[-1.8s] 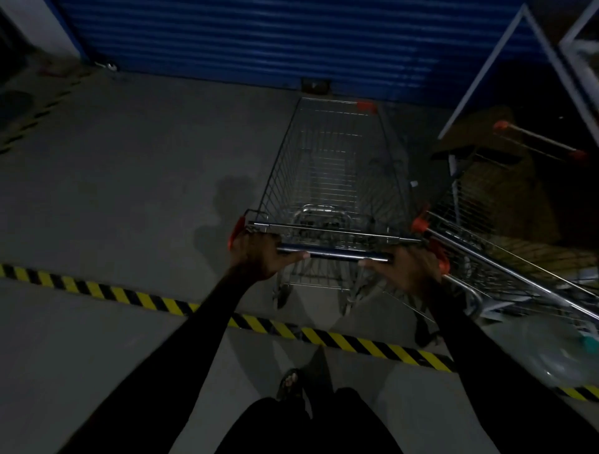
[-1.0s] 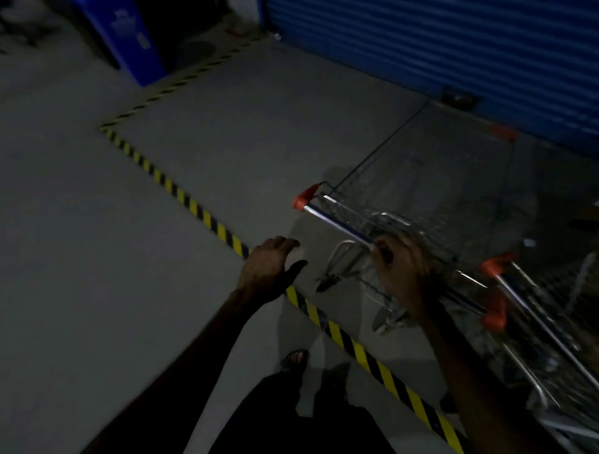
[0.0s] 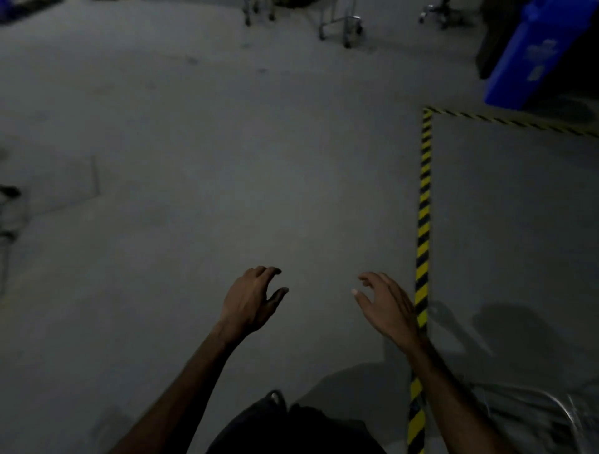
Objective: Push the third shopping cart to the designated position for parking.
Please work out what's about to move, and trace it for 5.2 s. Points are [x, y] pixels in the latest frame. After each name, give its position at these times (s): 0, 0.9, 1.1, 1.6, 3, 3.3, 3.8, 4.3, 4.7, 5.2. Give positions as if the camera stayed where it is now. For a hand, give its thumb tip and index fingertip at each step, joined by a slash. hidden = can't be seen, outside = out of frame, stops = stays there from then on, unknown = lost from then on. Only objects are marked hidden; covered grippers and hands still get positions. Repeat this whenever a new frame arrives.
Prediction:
wire shopping cart with red corners: [7, 201] [7, 201] [7, 201] [7, 201] [7, 201] [7, 201] [7, 201] [7, 201] [7, 201] outside
left hand: [287, 287]/[278, 272] [88, 301]/[74, 299] [82, 258]/[68, 258] [57, 211]/[43, 215] outside outside outside outside outside outside
right hand: [355, 289]/[359, 277] [175, 230]/[177, 217] [161, 201]/[161, 190] [123, 163]/[124, 154] [26, 76]/[28, 71] [13, 73]/[13, 70] outside outside outside outside

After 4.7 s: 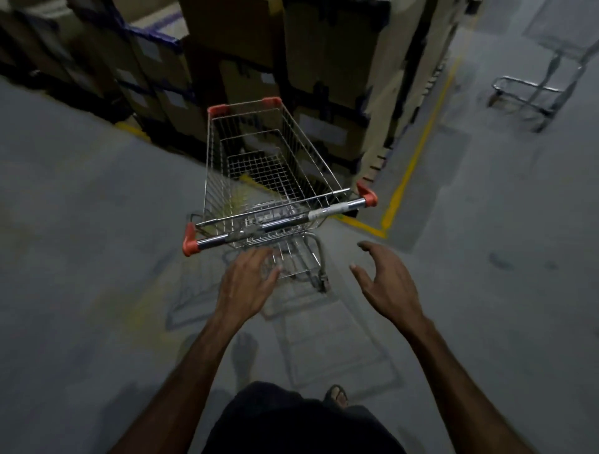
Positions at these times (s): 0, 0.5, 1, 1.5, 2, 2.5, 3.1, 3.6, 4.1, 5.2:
wire shopping cart with red corners: [267, 183] [266, 185] [264, 182] [228, 188] [165, 243] [113, 369] outside outside outside hidden
left hand: [277, 265]/[272, 253] [261, 231]/[249, 229] [263, 226]/[234, 246] [241, 226]/[215, 250] [230, 263]/[219, 290] [249, 356]/[255, 413] outside outside outside unknown
right hand: [354, 266]/[360, 245] [308, 218]/[314, 211] [298, 221]/[328, 214] [273, 216]/[300, 207] [254, 237]/[270, 215] [255, 301]/[247, 276] outside/[253, 412] outside outside unknown

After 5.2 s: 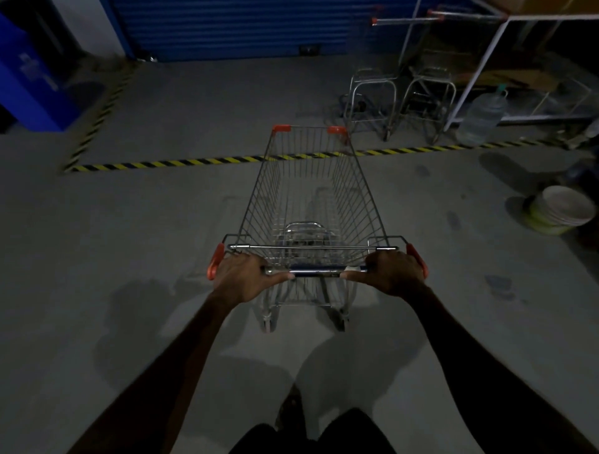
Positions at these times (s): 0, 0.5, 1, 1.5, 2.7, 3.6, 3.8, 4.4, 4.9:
wire shopping cart with red corners: [311, 206] [317, 170] [319, 139] [319, 113] [318, 71] [325, 51] stops
left hand: [294, 274]/[268, 273] [305, 187]/[282, 197] [316, 132]/[294, 145] [311, 91]/[293, 102] [309, 31]/[298, 40] [304, 14]/[296, 19] [304, 11]/[295, 15] [306, 10]/[300, 11] [304, 25]/[294, 24]
right hand: [342, 271]/[362, 273] [344, 187]/[367, 199] [348, 128]/[366, 143] [336, 87]/[354, 101] [328, 30]/[341, 45] [321, 10]/[334, 19] [321, 9]/[333, 16] outside/[327, 13] [317, 21]/[318, 21]

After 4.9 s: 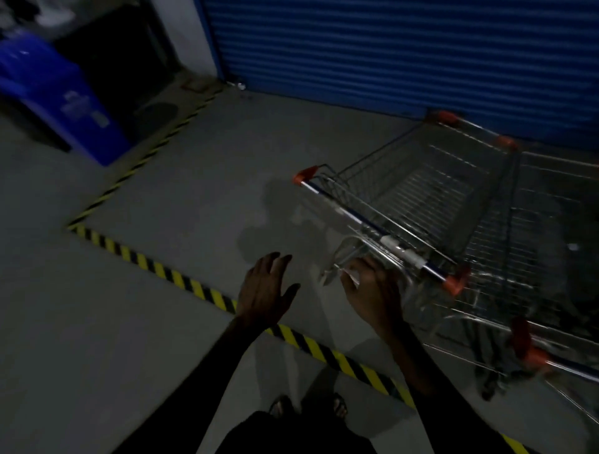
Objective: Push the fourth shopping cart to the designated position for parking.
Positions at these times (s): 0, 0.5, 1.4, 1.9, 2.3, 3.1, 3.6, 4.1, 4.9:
left hand: [299, 283]/[287, 257] [171, 381]/[140, 361] outside outside outside outside outside outside outside
right hand: [345, 277]/[348, 274] [238, 326]/[242, 292] outside outside outside outside outside outside outside

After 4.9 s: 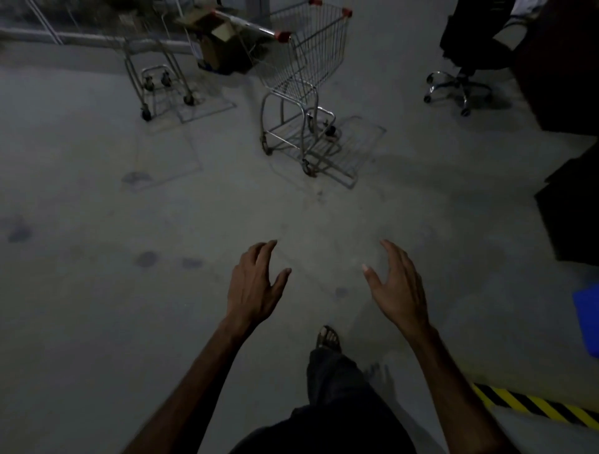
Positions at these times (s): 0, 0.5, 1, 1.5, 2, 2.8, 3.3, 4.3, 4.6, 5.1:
wire shopping cart with red corners: [301, 75] [301, 75] [301, 75] [301, 75] [301, 75] outside outside [237, 31] [211, 48] [156, 76]
left hand: [286, 269]/[272, 243] [281, 170]/[265, 158] [258, 113]/[246, 104] [234, 82]/[224, 76] [233, 30]/[227, 29] [237, 20]/[224, 20] [230, 21]/[223, 25] [209, 35]/[224, 44] [201, 52]/[218, 51] [165, 71]/[191, 83]
right hand: [366, 268]/[384, 244] [338, 162]/[348, 145] [296, 104]/[305, 91] [264, 69]/[270, 59] [257, 27]/[262, 21] [248, 25]/[261, 37] [236, 23]/[252, 43] [195, 44]/[191, 68] [176, 51]/[168, 77] [137, 73]/[120, 88]

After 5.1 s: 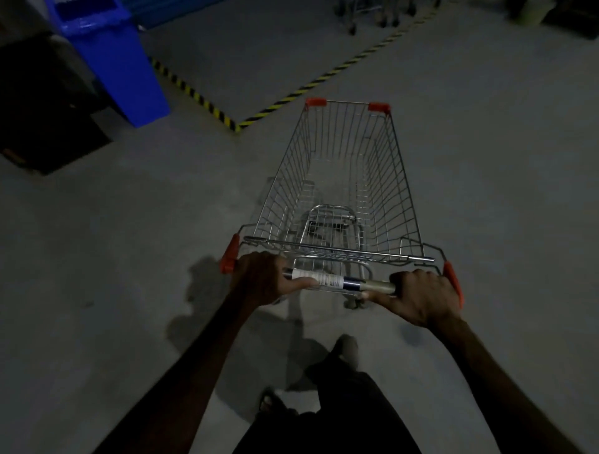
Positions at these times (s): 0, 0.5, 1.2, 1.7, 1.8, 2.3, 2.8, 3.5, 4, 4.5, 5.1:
wire shopping cart with red corners: [339, 197] [388, 167] [390, 118] [394, 83] [396, 77] [405, 49] [401, 23] outside outside outside outside
left hand: [314, 279]/[281, 278] [380, 218]/[339, 220] [376, 133]/[347, 135] [379, 84]/[350, 90] [381, 76]/[353, 82] [397, 42]/[373, 49] [399, 9]/[375, 20] outside outside outside outside
right hand: [365, 294]/[400, 297] [426, 230]/[454, 238] [419, 134]/[437, 154] [410, 90]/[430, 104] [411, 81]/[432, 95] [429, 35]/[444, 50] [425, 4]/[437, 22] outside outside outside outside

